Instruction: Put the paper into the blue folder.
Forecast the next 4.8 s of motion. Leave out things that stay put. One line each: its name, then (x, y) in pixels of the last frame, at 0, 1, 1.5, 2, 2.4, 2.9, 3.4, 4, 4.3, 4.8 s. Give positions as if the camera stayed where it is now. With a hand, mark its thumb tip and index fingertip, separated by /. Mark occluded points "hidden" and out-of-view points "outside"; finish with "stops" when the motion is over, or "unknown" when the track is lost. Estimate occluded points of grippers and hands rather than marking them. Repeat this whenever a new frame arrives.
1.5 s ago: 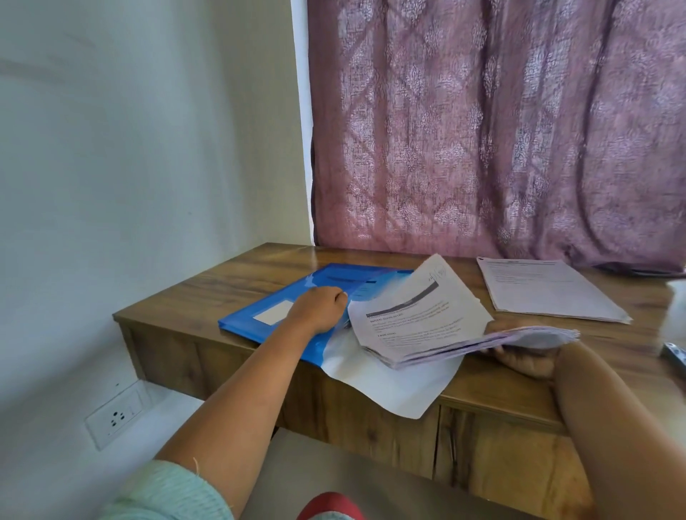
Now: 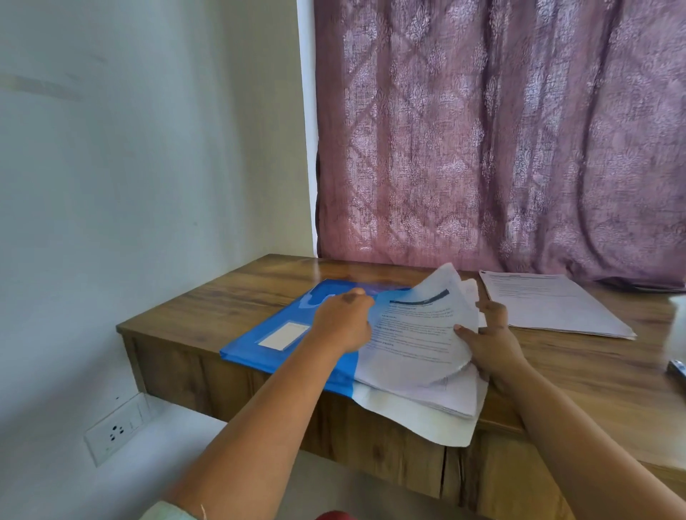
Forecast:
blue plastic folder with white flap: (316, 338) (345, 334) (362, 346) (361, 348) (364, 347) (366, 353) (363, 351) stops
stack of printed papers with dark heading bar: (418, 338) (396, 345) (380, 339) (362, 333) (364, 333) (359, 337) (356, 335) stops
left hand: (361, 317)/(368, 302) (383, 319)/(413, 294) (285, 313)/(285, 317) (291, 318)/(292, 321) (292, 320)/(294, 321) (287, 324)/(297, 322) (285, 323)/(296, 320) (326, 335)/(325, 334) (323, 336)/(323, 337) (316, 332)/(317, 334)
right hand: (456, 326)/(476, 304) (391, 332)/(397, 308) (402, 330)/(430, 293) (405, 327)/(426, 287) (408, 323)/(427, 311) (398, 324)/(407, 318) (383, 331)/(377, 334) (390, 338)/(389, 352) (384, 350)/(376, 356) (369, 378)/(363, 345)

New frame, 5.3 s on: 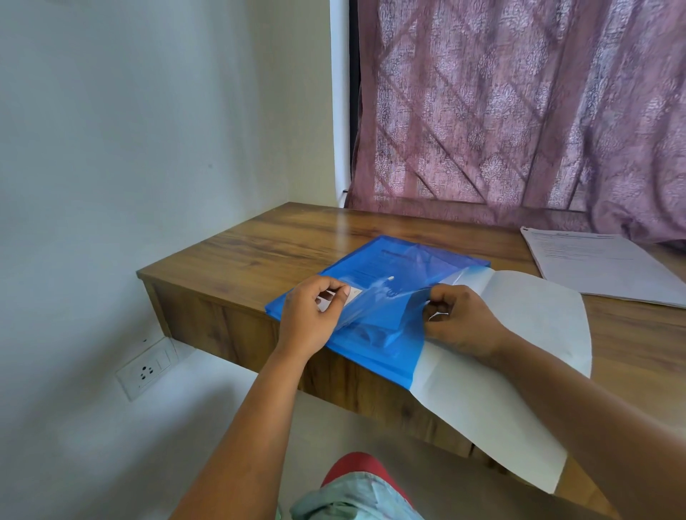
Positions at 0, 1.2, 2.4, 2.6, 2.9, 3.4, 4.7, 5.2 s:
blue plastic folder with white flap: (394, 311) (393, 310) (411, 298) stops
stack of printed papers with corner mark: (598, 265) (598, 265) (598, 265) (598, 265) (600, 262) (599, 267) (650, 199) (639, 196)
left hand: (347, 286)/(346, 289) (346, 292)/(343, 294) (501, 282)/(494, 277) (557, 261)/(547, 257) (562, 269)/(539, 257) (555, 265)/(537, 259) (583, 217)/(580, 204) (573, 229)/(565, 210)
right hand: (415, 324)/(410, 307) (420, 331)/(417, 344) (600, 278)/(593, 269) (651, 271)/(665, 258) (638, 283)/(685, 280) (661, 286)/(679, 280) outside outside

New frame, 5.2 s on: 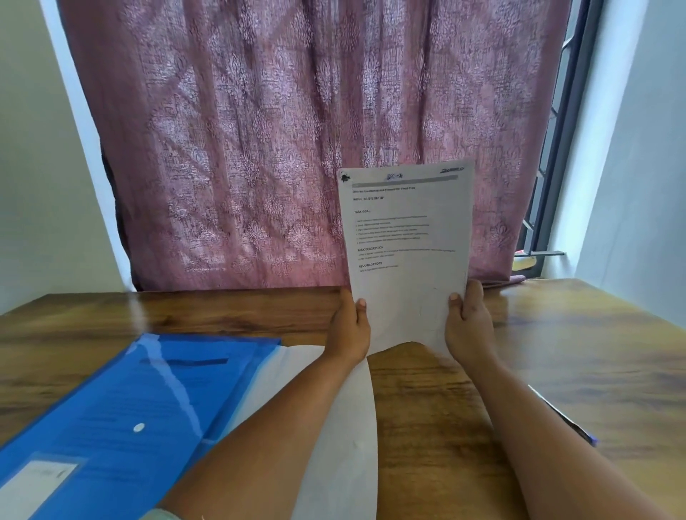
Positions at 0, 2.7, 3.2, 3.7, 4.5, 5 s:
blue plastic folder with white flap: (161, 429) (98, 497) (88, 499) (92, 497) (112, 492) (171, 458)
stack of printed papers with corner mark: (407, 257) (301, 394) (286, 405) (245, 422) (168, 441) (118, 473)
left hand: (363, 297)/(355, 276) (137, 478)/(164, 444) (144, 489)/(168, 424) (159, 484)/(176, 420) (162, 519)/(191, 455) outside/(13, 463)
right hand: (454, 294)/(450, 286) (359, 431)/(359, 414) (319, 417)/(345, 431) (263, 422)/(267, 401) (205, 458)/(192, 439) (197, 442)/(190, 431)

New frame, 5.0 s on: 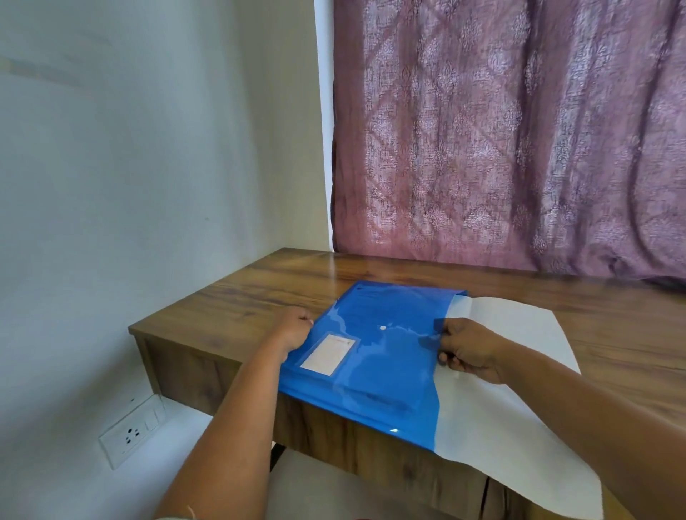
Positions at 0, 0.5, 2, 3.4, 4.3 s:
blue plastic folder with white flap: (391, 359) (392, 362) (395, 361) (469, 353) (489, 354)
left hand: (308, 321)/(318, 330) (311, 327)/(318, 324) (321, 331)/(317, 322) (446, 363)/(461, 350) (471, 343)/(474, 317)
right hand: (427, 344)/(425, 335) (420, 340)/(431, 327) (438, 346)/(437, 336) (538, 348)/(505, 325) (502, 278)/(493, 269)

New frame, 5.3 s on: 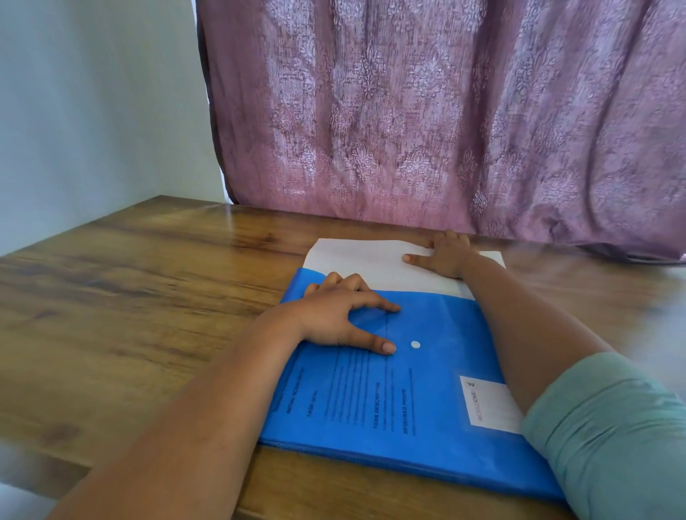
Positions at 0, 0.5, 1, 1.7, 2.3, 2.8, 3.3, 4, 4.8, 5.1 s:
blue plastic folder with white flap: (407, 359) (407, 356) (416, 354) (425, 401) (425, 404) (422, 406) (420, 404) (415, 404) (432, 432) (332, 429)
left hand: (395, 345)/(402, 304) (396, 346)/(401, 304) (386, 321)/(378, 291) (383, 321)/(384, 323) (389, 340)/(387, 333) (385, 344)/(386, 331) (387, 335)/(383, 331) (385, 344)/(385, 335) (357, 361)/(371, 327) (383, 386)/(348, 360)
right hand: (404, 256)/(430, 240) (403, 259)/(432, 235) (430, 214)/(417, 192) (435, 322)/(423, 321) (431, 332)/(418, 333) (432, 342)/(418, 341) (429, 336)/(414, 336) (435, 341)/(417, 341) (466, 379)/(491, 350) (444, 374)/(433, 370)

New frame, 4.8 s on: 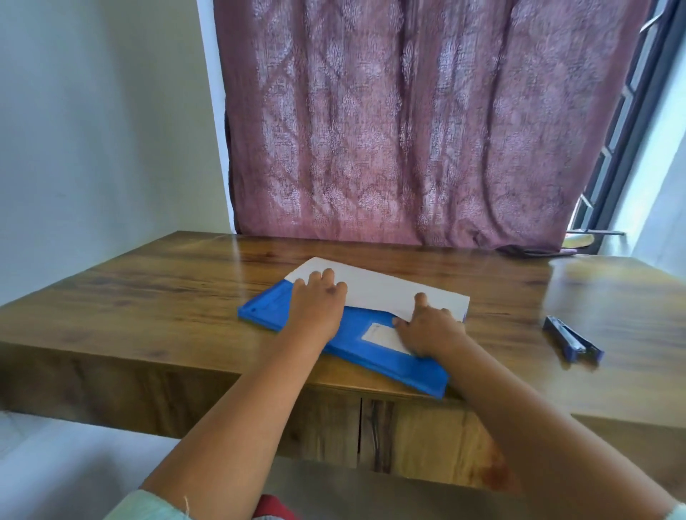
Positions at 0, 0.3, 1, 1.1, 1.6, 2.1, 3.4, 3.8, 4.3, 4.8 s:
blue plastic folder with white flap: (362, 318) (313, 311) (190, 281) (181, 273) (150, 252) (156, 249) (246, 237) stops
blue and silver stapler: (572, 340) (572, 340) hidden hidden hidden hidden hidden (575, 320) (563, 297) (563, 298)
left hand: (330, 308)/(338, 290) (343, 315)/(324, 308) (184, 298)/(176, 288) (178, 298)/(166, 294) (134, 278)/(125, 268) (140, 276)/(131, 264) (410, 322)/(394, 310) (458, 322)/(442, 307) stops
right hand: (396, 317)/(415, 304) (381, 312)/(377, 315) (232, 311)/(238, 302) (210, 306)/(222, 294) (165, 284)/(179, 270) (169, 280)/(184, 268) (525, 338)/(513, 316) (570, 330)/(567, 311) (555, 305)/(558, 287) (560, 303)/(563, 289)

